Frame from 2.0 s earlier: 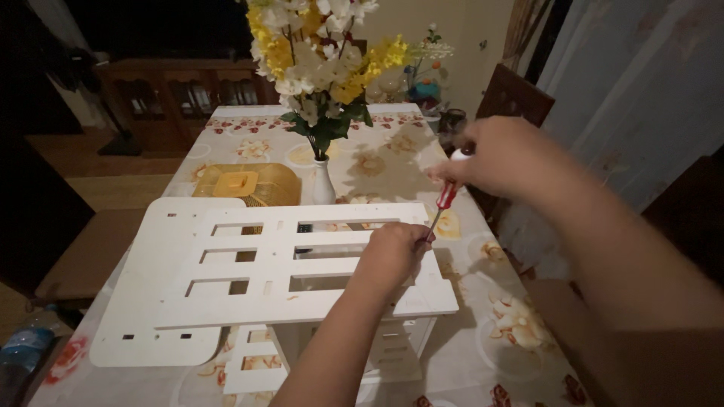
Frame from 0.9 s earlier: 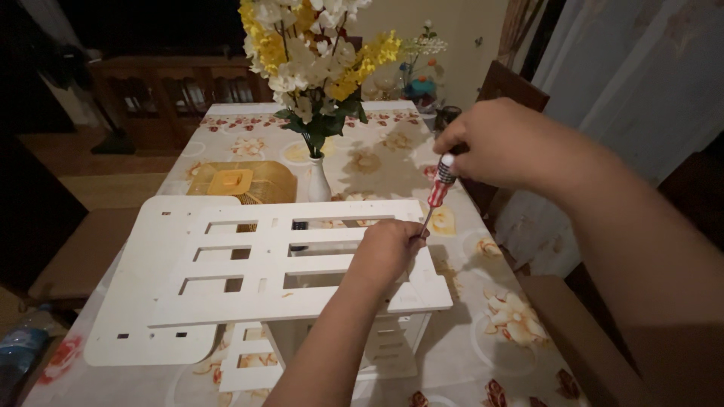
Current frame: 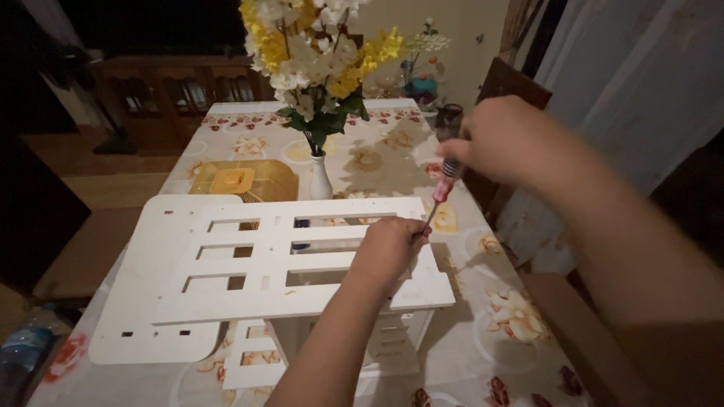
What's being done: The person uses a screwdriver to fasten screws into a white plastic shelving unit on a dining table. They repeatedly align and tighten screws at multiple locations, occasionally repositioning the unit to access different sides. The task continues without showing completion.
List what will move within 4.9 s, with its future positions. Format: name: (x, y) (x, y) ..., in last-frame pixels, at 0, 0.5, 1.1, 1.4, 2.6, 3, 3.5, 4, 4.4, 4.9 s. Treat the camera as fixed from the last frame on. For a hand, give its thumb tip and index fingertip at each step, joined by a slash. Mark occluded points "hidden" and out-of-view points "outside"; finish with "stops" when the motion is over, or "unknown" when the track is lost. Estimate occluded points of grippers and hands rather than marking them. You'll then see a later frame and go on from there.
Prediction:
right hand: (447, 150)/(471, 151) (442, 172)/(444, 136) (445, 148)/(481, 166) (452, 172)/(445, 148) (445, 152)/(478, 159) (454, 148)/(476, 151) (459, 175)/(450, 139) (453, 144)/(493, 166) (458, 165)/(463, 147) (442, 175)/(464, 149)

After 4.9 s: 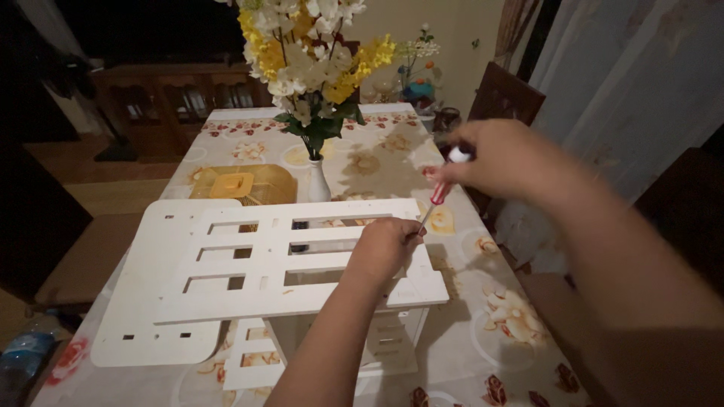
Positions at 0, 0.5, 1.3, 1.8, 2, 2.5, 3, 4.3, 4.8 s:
right hand: (434, 175)/(456, 150) (440, 143)/(483, 162) (437, 140)/(479, 165) (446, 155)/(470, 152) (448, 137)/(487, 161) (445, 160)/(462, 155) (446, 168)/(438, 135) (439, 145)/(483, 167) (442, 164)/(469, 164)

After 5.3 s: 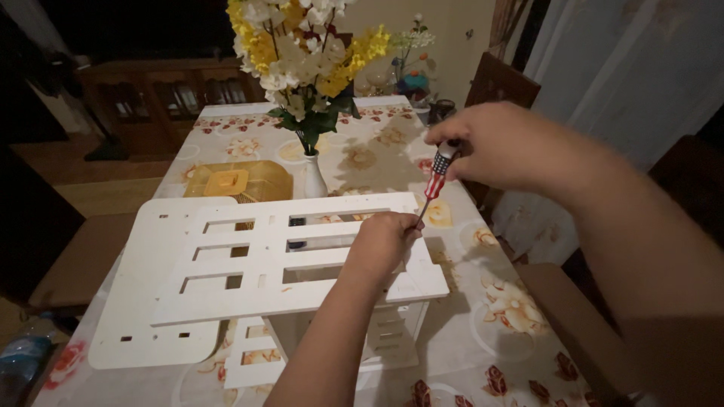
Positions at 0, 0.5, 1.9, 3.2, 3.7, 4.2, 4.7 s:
right hand: (443, 177)/(430, 137) (445, 146)/(470, 160) (435, 153)/(475, 170) (446, 170)/(447, 148) (430, 169)/(469, 161) (434, 157)/(479, 161) (456, 189)/(442, 156)

